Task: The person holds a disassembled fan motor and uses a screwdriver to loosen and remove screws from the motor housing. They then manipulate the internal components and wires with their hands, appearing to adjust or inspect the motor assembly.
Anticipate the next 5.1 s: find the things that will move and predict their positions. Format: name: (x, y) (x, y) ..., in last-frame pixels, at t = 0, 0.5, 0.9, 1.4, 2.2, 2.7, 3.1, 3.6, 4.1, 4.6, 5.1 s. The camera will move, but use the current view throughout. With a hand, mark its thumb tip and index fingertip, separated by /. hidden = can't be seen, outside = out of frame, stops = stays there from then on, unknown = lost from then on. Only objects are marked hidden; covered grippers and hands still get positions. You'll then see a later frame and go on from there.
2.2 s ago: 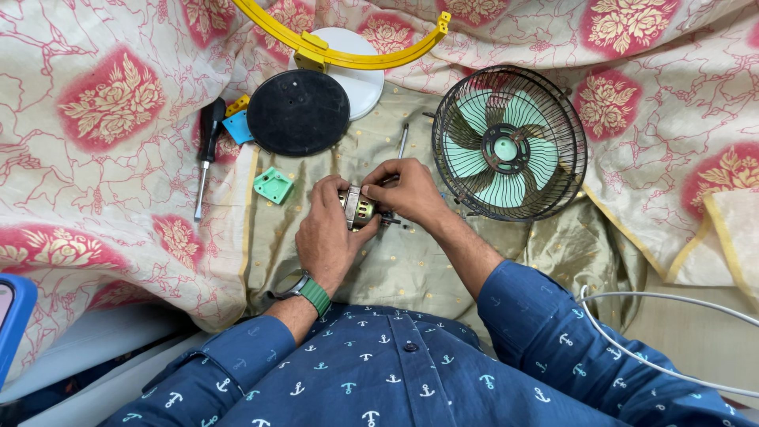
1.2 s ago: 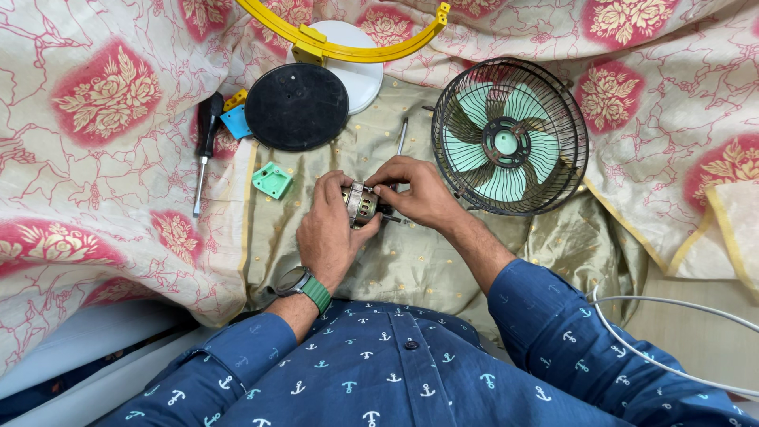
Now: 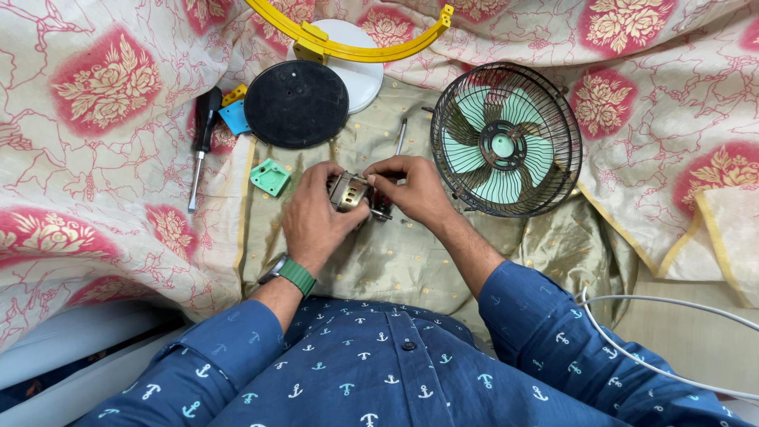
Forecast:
round metal fan motor: (350, 193) (338, 193) (339, 187) (360, 197) (364, 211) stops
left hand: (363, 201)/(336, 170) (356, 186)/(327, 166) (348, 172)/(333, 155) (374, 185)/(362, 163) (380, 200)/(369, 180) (376, 196)/(364, 175) (371, 195)/(364, 176) (376, 201)/(369, 185) (384, 207)/(366, 185) (378, 200)/(364, 179) (376, 200)/(367, 182)
right hand: (371, 180)/(370, 174) (364, 174)/(359, 170) (372, 157)/(366, 154) (372, 158)/(368, 154) (378, 177)/(375, 172) (378, 173)/(374, 171) (381, 176)/(368, 171) (379, 175)/(376, 177) (376, 180)/(378, 172) (376, 174)/(374, 165) (372, 176)/(370, 165)

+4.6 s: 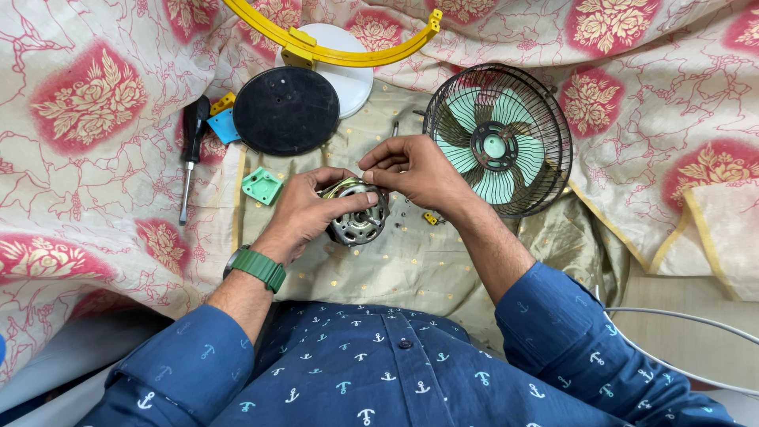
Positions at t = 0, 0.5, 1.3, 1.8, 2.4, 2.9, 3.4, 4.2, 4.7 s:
round metal fan motor: (355, 212) (355, 216) (356, 215) (357, 218) (360, 220) (358, 221) (357, 220) (358, 223) (360, 229)
left hand: (370, 203)/(357, 183) (369, 203)/(360, 186) (370, 202)/(358, 184) (370, 205)/(362, 189) (373, 207)/(365, 192) (372, 207)/(365, 193) (370, 206)/(364, 190) (369, 208)/(363, 196) (374, 216)/(365, 197)
right hand: (368, 178)/(366, 169) (364, 180)/(362, 169) (367, 177)/(363, 170) (365, 181)/(364, 173) (370, 185)/(366, 177) (374, 182)/(366, 178) (377, 185)/(364, 181) (375, 190)/(365, 187) (375, 196)/(366, 191)

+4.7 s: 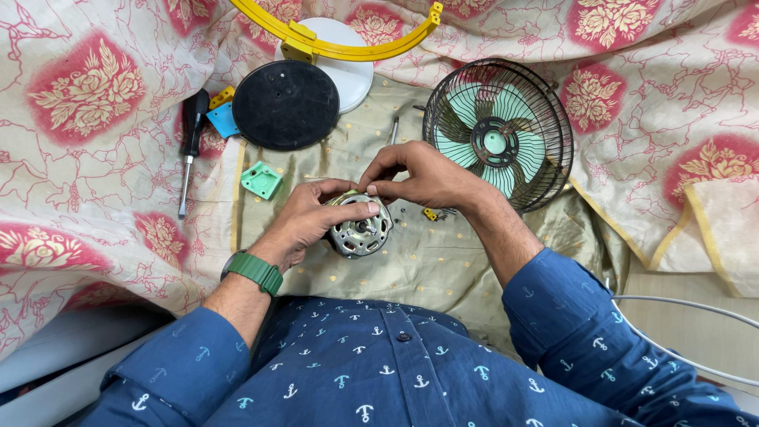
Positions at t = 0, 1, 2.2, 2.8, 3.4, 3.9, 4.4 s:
right hand: (373, 192)/(364, 186) (370, 191)/(372, 189) (385, 193)/(359, 184) (397, 182)/(370, 174) (391, 190)/(359, 178) (392, 184)/(368, 181) (377, 180)/(370, 174)

